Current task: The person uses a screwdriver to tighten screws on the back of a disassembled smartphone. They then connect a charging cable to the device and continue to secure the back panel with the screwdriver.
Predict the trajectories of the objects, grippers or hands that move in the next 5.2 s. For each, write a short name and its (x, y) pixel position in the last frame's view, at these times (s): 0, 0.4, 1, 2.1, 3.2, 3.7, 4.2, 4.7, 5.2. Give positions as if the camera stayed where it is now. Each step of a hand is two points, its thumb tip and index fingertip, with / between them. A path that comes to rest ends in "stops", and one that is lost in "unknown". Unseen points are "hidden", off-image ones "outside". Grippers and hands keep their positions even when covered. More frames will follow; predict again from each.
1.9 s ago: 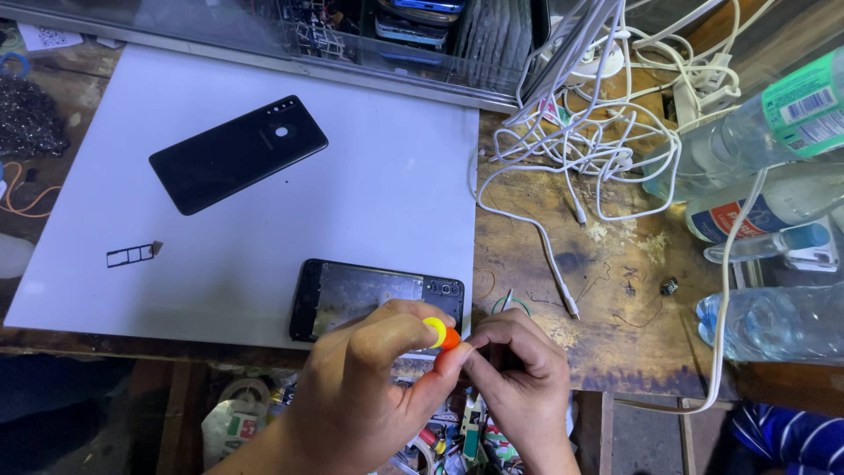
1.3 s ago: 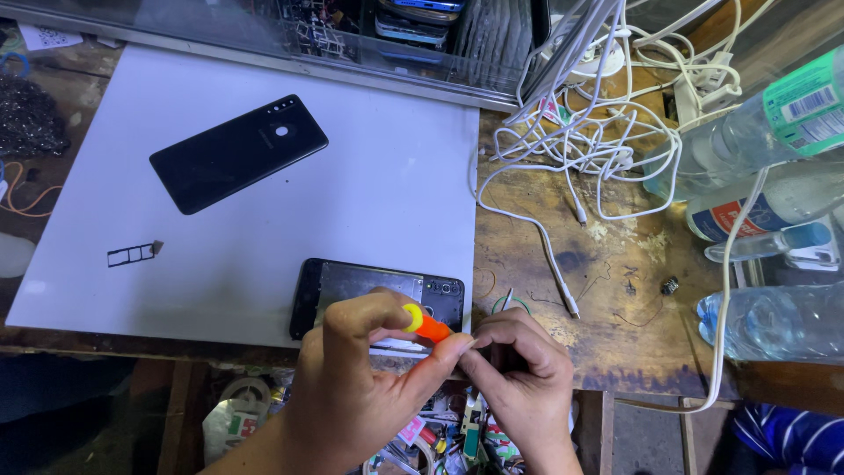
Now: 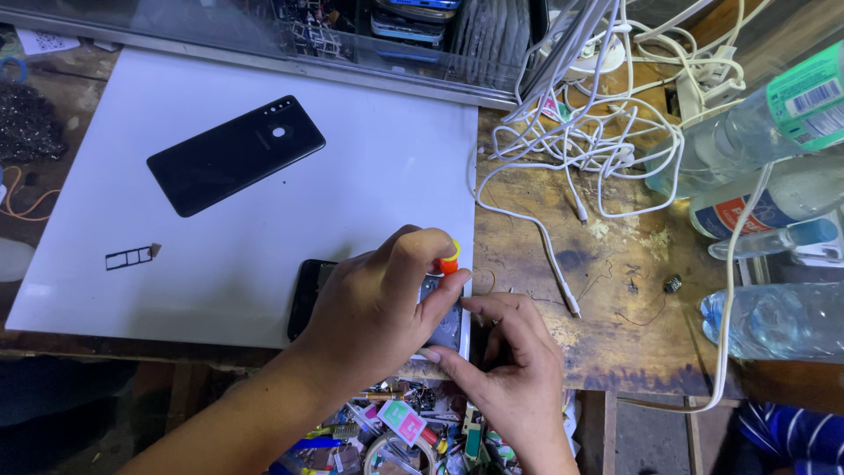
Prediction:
orange and yellow screwdriver: (448, 263) (460, 269) (459, 266) (485, 280) (485, 282) (481, 277) (483, 282) (484, 284) (413, 216)
smartphone without back cover: (309, 298) (308, 299) (308, 297) (326, 299) (329, 296) (330, 298) (330, 300) (329, 301) (402, 317)
left hand: (460, 281)/(439, 246) (467, 281)/(457, 247) (469, 279)/(455, 245) (492, 286)/(498, 258) (496, 295)/(498, 260) (487, 296)/(491, 264) (494, 298)/(500, 265) (491, 298)/(502, 265) (425, 238)/(400, 187)
right hand: (433, 353)/(468, 306) (429, 358)/(463, 292) (435, 358)/(464, 284) (439, 348)/(467, 309) (438, 346)/(471, 306) (443, 344)/(470, 298) (444, 350)/(469, 304) (443, 350)/(472, 312) (422, 357)/(467, 280)

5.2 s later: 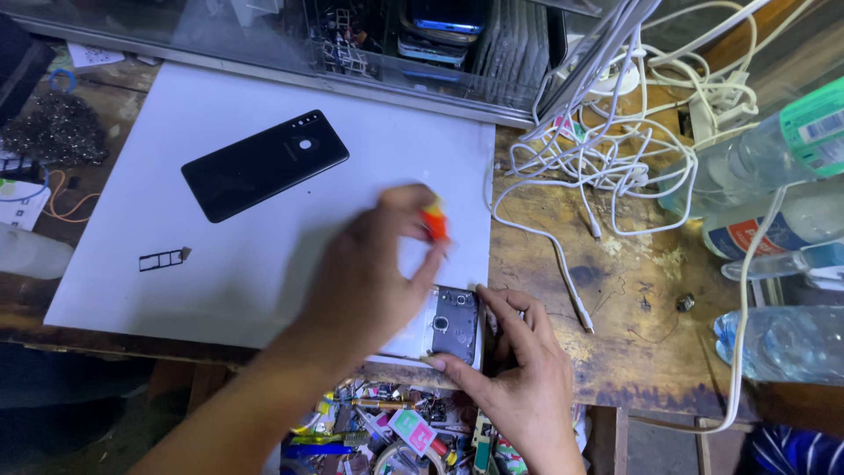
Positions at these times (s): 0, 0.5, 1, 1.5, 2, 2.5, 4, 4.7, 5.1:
orange and yellow screwdriver: (435, 226) (307, 165) (448, 177) (561, 186) (496, 214) (433, 283) (453, 336) (463, 346) (449, 334)
smartphone without back cover: (419, 323) (394, 316) (429, 331) stops
left hand: (446, 247)/(425, 198) (332, 180)/(271, 147) (561, 190)/(568, 166) (551, 193)/(557, 168) (509, 227)/(477, 191) (446, 298)/(396, 262) (470, 353)/(423, 322) (482, 371)/(439, 342) (466, 354)/(425, 319)
right hand: (438, 363)/(483, 289) (446, 359)/(492, 292) (458, 345)/(492, 306) (483, 336)/(502, 311) (514, 324)/(525, 305) (475, 338)/(487, 316) (493, 358)/(507, 353) (487, 357)/(498, 350) (472, 356)/(488, 345)

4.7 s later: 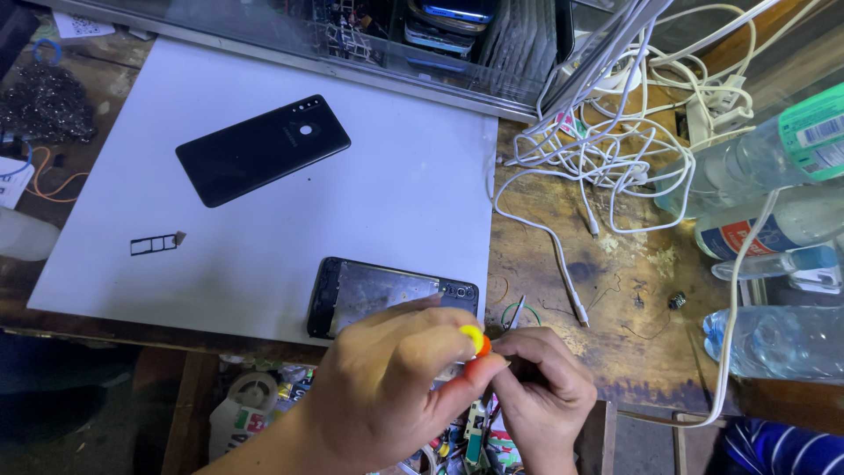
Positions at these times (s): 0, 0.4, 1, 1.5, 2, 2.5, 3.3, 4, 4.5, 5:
orange and yellow screwdriver: (479, 343) (461, 330) (464, 285) (469, 289) (476, 290) (503, 292) (484, 296) (487, 290) (483, 297) (485, 301)
smartphone without back cover: (392, 296) (392, 296) (344, 288) (345, 289) (345, 288) (352, 292) (345, 293) (350, 290) (345, 291) (341, 299)
left hand: (494, 368)/(458, 339) (476, 351)/(439, 315) (468, 300)/(458, 269) (472, 300)/(468, 270) (474, 301)/(478, 269) (503, 304)/(508, 279) (497, 305)/(493, 276) (497, 313)/(502, 279) stops
right hand: (490, 353)/(501, 346) (475, 352)/(492, 342) (458, 351)/(488, 311) (454, 354)/(479, 308) (455, 352)/(475, 313) (466, 351)/(477, 319) (462, 348)/(476, 318) (458, 353)/(477, 315) (462, 348)/(477, 316) (487, 332)/(481, 314)

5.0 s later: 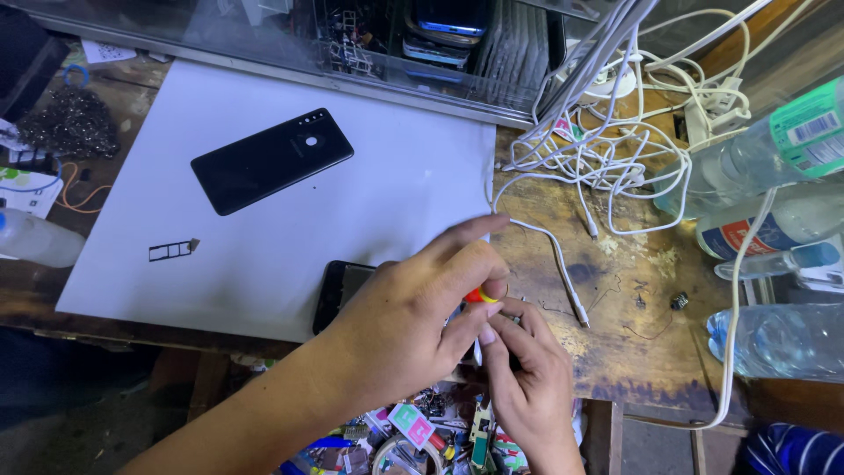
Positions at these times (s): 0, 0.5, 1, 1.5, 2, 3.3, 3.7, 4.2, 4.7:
smartphone without back cover: (340, 293) (395, 313) (403, 318) (403, 318) (401, 235) (431, 242) (529, 216) (742, 250) (610, 177)
white charging cable: (562, 267) (562, 267) (562, 267) (562, 267) (562, 267) (562, 267) (558, 255) (553, 242) (464, 295)
left hand: (487, 311)/(491, 279) (398, 447)/(403, 420) (385, 386)/(382, 299) (370, 355)/(377, 313) (343, 253)/(371, 240) (386, 264)/(413, 240) (404, 273)/(426, 264) (577, 323)/(575, 318) (452, 311)/(445, 297)
right hand: (486, 330)/(481, 313) (454, 363)/(473, 315) (476, 351)/(491, 311) (529, 346)/(528, 313) (543, 295)/(495, 251) (469, 264)/(418, 214) (605, 230)/(512, 183) (816, 290)/(726, 229) (693, 197)/(598, 150)

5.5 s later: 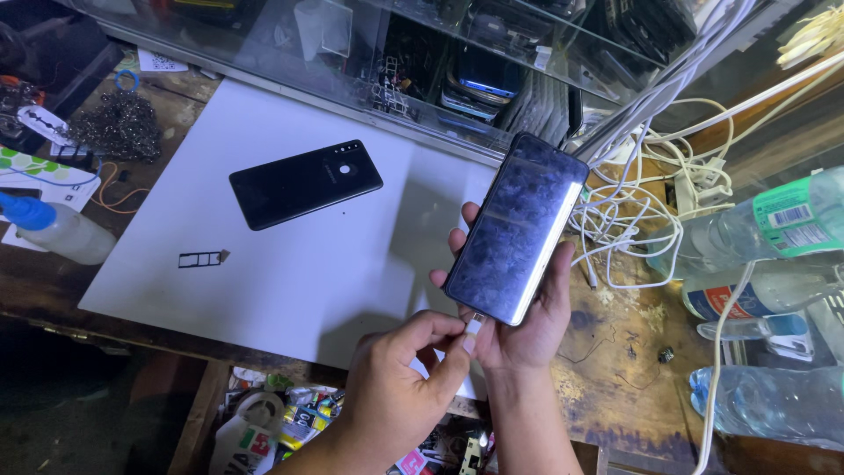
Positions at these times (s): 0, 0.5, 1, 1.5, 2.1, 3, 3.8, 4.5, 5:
smartphone without back cover: (516, 228) (519, 228) (518, 227) (516, 227) (508, 229) (508, 232) (498, 234) (498, 234) (437, 281)
white charging cable: (471, 332) (463, 330) (469, 330) (469, 331) (466, 328) (466, 347) (482, 338) (485, 343) (584, 328)
left hand: (469, 342)/(465, 333) (463, 342)/(457, 328) (467, 336)/(477, 333) (467, 338)/(477, 336) (464, 333)/(476, 335) (374, 291)/(372, 287) (393, 306)/(386, 304) (393, 306)/(386, 303) (329, 289)/(329, 273)
right hand: (578, 249)/(509, 196) (581, 250)/(511, 198) (579, 250)/(507, 195) (577, 248)/(504, 197) (568, 248)/(495, 200) (573, 253)/(482, 207) (565, 247)/(472, 206) (569, 249)/(472, 205) (443, 338)/(458, 247)

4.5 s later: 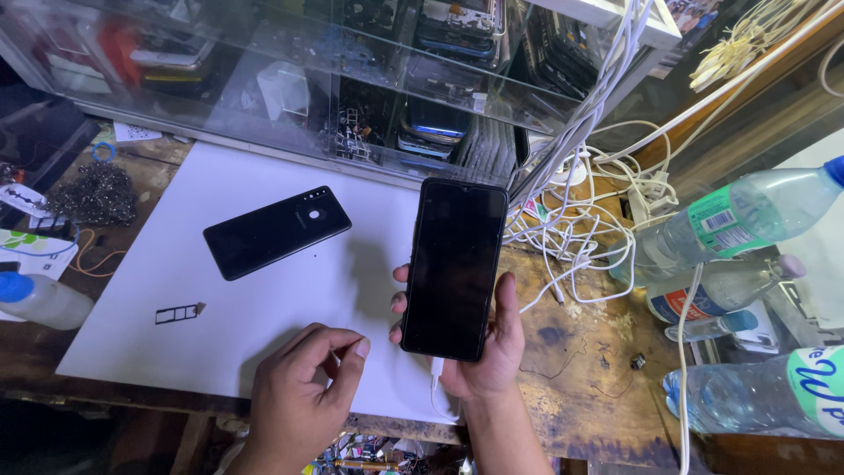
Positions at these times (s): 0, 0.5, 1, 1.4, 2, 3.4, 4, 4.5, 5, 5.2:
smartphone without back cover: (454, 269) (402, 319) (391, 337) (390, 340) (408, 345) (400, 341) (399, 342) (398, 340) (395, 337) (384, 337)
white charging cable: (435, 377) (521, 355) (494, 345) stops
left hand: (364, 347)/(357, 345) (299, 337)/(298, 322) (307, 335)/(308, 330) (321, 330)/(321, 322) (397, 310)/(406, 305) (371, 309)/(388, 291) (377, 297)/(384, 287) (390, 293)/(399, 285) (387, 297)/(388, 285) (382, 290)/(383, 279)
right hand: (519, 277)/(428, 244) (413, 373)/(420, 284) (392, 385)/(396, 313) (392, 386)/(394, 316) (377, 433)/(394, 366) (372, 449)/(392, 370) (373, 452)/(391, 372) (374, 450)/(390, 371) (386, 420)/(394, 358) (408, 355)/(405, 316)

